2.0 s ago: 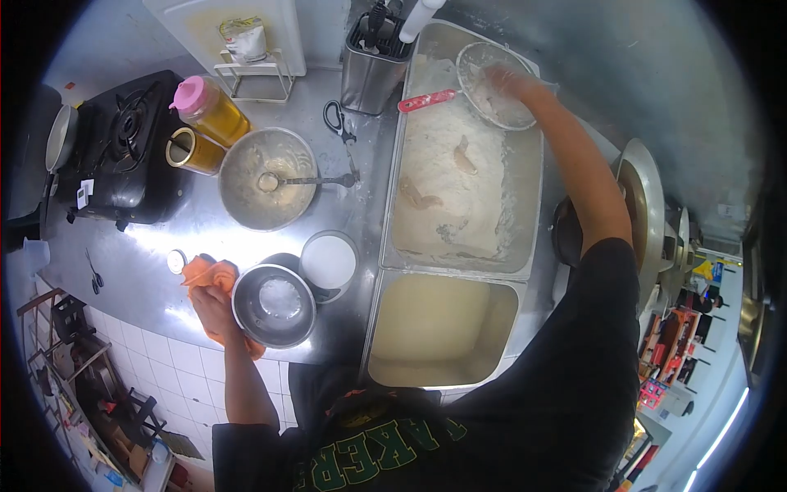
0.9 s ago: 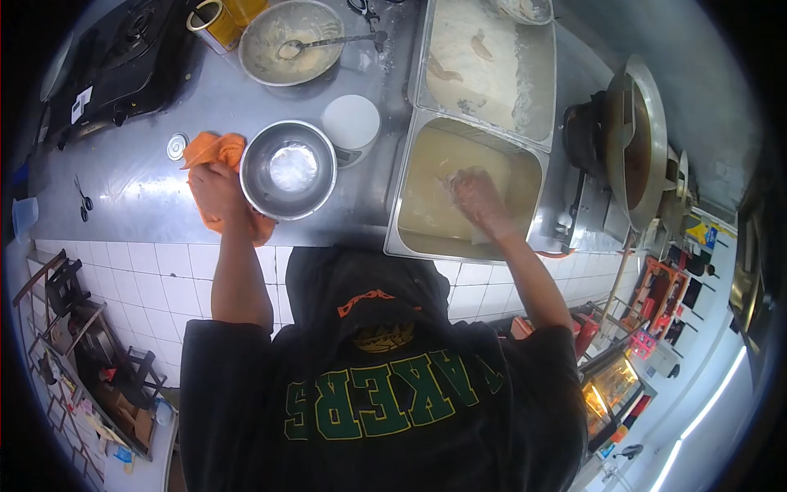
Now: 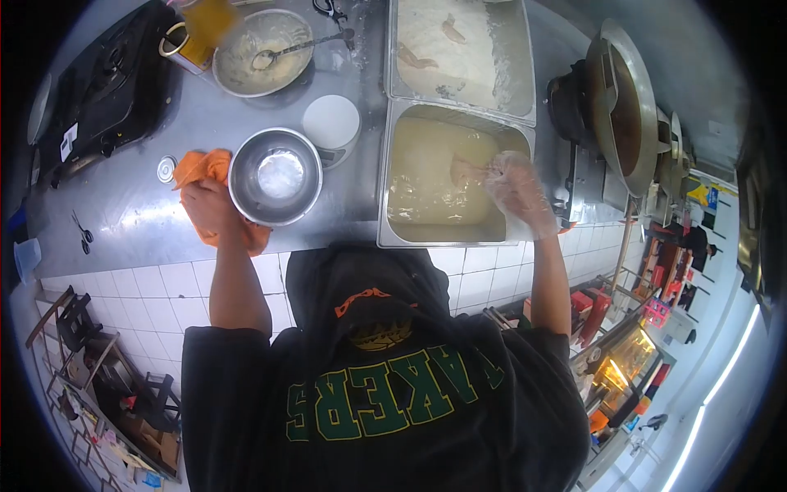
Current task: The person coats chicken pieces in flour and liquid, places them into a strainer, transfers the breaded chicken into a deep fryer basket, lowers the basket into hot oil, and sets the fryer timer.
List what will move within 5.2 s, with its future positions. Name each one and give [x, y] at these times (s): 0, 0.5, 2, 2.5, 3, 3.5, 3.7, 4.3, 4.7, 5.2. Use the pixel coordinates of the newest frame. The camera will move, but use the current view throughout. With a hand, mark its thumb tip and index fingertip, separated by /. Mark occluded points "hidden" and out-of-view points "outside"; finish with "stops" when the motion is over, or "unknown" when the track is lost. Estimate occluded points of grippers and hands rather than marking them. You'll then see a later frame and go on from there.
raw chicken strips: [470, 171] [472, 193] [474, 57] stops
raw chicken strips: hidden hidden outside outside outside outside [494, 104] [443, 173] [467, 179] [501, 181]
right hand: [486, 178]/[487, 174] [479, 200]/[485, 191] outside outside outside outside [507, 111]/[501, 102] [443, 173]/[443, 172] [478, 179]/[469, 182] [494, 172]/[499, 178]

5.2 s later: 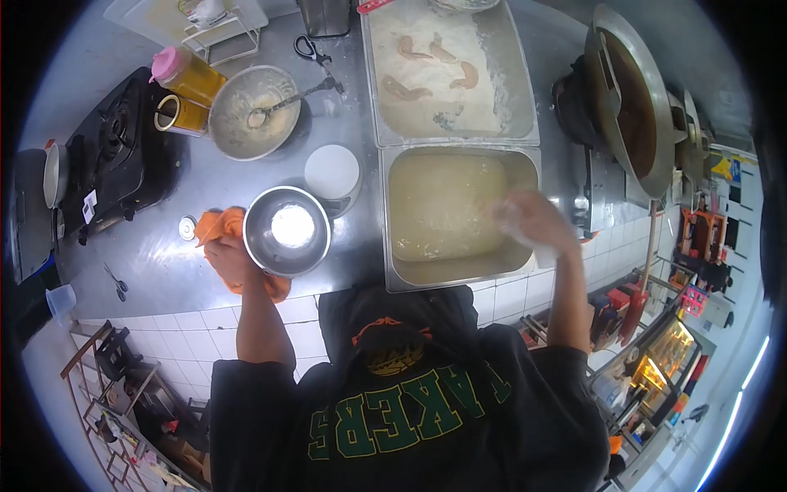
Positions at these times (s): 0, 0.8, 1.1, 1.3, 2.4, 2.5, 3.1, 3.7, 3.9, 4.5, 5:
raw chicken strips: [504, 215] [446, 95] [410, 118] stops
raw chicken strips: hidden hidden hidden hidden outside outside outside [451, 205] [459, 204] [471, 202] [500, 171]
right hand: [492, 211]/[501, 213] [455, 106]/[455, 95] [457, 126]/[446, 92] [459, 98]/[461, 60] outside outside outside [468, 210]/[470, 206] [454, 210]/[457, 208] [483, 215]/[480, 210] [509, 174]/[509, 166]

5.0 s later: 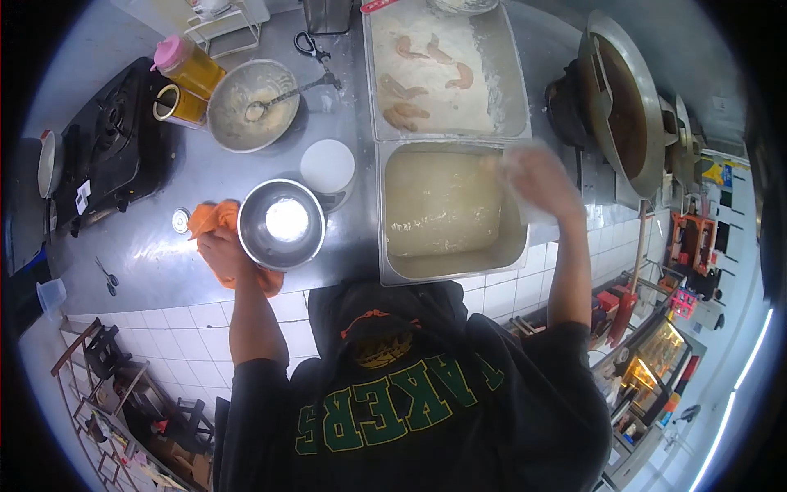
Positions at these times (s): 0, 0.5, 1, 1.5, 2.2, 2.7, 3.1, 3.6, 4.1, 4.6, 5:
raw chicken strips: [494, 166] [450, 98] [464, 99] [464, 99] [464, 99] [464, 99] hidden hidden hidden hidden hidden
left hand: [215, 229]/[213, 236] [214, 229]/[214, 237] [207, 229]/[209, 231] [493, 102]/[483, 96] [196, 236]/[199, 231] [223, 240]/[230, 245] [221, 243]/[220, 252] stops
right hand: [503, 170]/[502, 163] [439, 101]/[457, 93] [473, 82]/[472, 91] [476, 39]/[452, 55] [391, 45]/[389, 42] [408, 105]/[407, 100] [434, 91]/[423, 74] [443, 93]/[440, 67] [444, 90]/[448, 89] [439, 76]/[444, 90] [445, 36]/[427, 63]

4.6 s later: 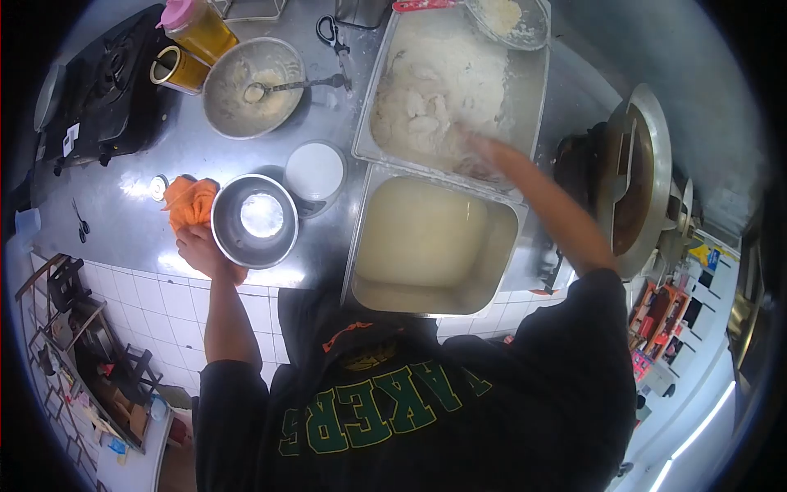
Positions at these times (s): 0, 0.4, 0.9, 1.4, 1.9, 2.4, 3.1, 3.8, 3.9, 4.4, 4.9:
left hand: [192, 226]/[191, 232] [192, 225]/[194, 231] [193, 226]/[195, 231] [191, 227]/[190, 232] [289, 179]/[287, 171] [517, 157]/[504, 147] [174, 239]/[182, 237] [195, 219]/[195, 227] stops
right hand: [458, 106]/[458, 118] [478, 68]/[450, 88] [422, 66]/[425, 61] [401, 106]/[403, 105] [443, 108]/[456, 97] [488, 87]/[469, 94] [430, 59]/[434, 50] [430, 143]/[432, 110] [423, 144]/[427, 109] [421, 131]/[429, 109] [400, 124]/[396, 126]

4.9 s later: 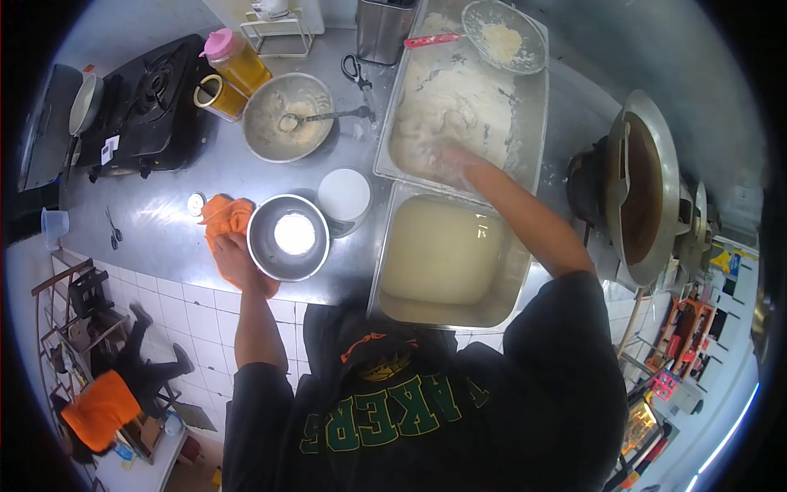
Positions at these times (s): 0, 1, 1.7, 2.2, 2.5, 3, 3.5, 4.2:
left hand: [232, 232]/[233, 242] [233, 231]/[234, 242] [233, 231]/[233, 242] [234, 232]/[234, 242] [235, 232]/[236, 243] [301, 172]/[302, 169] [416, 124]/[397, 106] [420, 129]/[401, 111]
right hand: [420, 151]/[417, 153] [398, 137]/[407, 135] [444, 165]/[440, 137] [454, 157]/[455, 132] [434, 156]/[455, 147] [467, 123]/[454, 137] [411, 145]/[403, 147] [418, 121]/[422, 108]

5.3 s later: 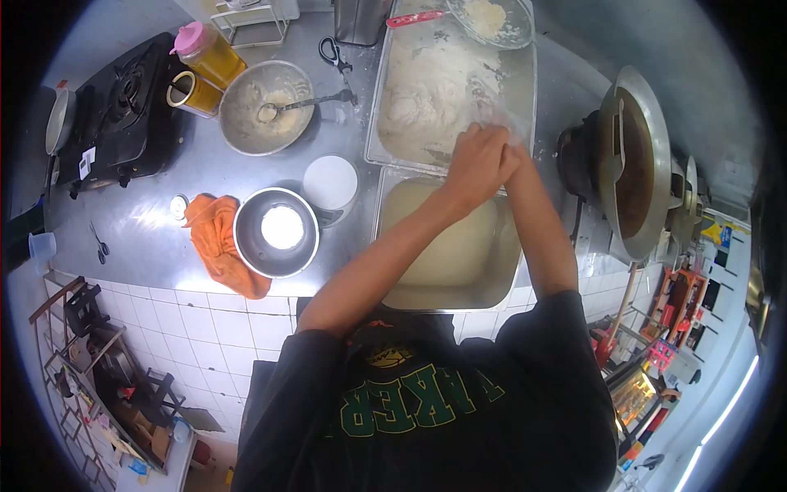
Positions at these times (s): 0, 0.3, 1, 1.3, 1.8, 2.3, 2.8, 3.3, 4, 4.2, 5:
left hand: [507, 150]/[501, 146] [432, 117]/[420, 106] [400, 110]/[378, 90] stops
right hand: [479, 83]/[460, 88] [459, 98]/[459, 92] [396, 64]/[396, 56] [401, 135]/[396, 123] [415, 142]/[412, 136] [394, 138]/[397, 130] [422, 138]/[428, 141] [396, 135]/[392, 140] [396, 101]/[397, 86] [415, 112]/[409, 100] [407, 138]/[421, 118]

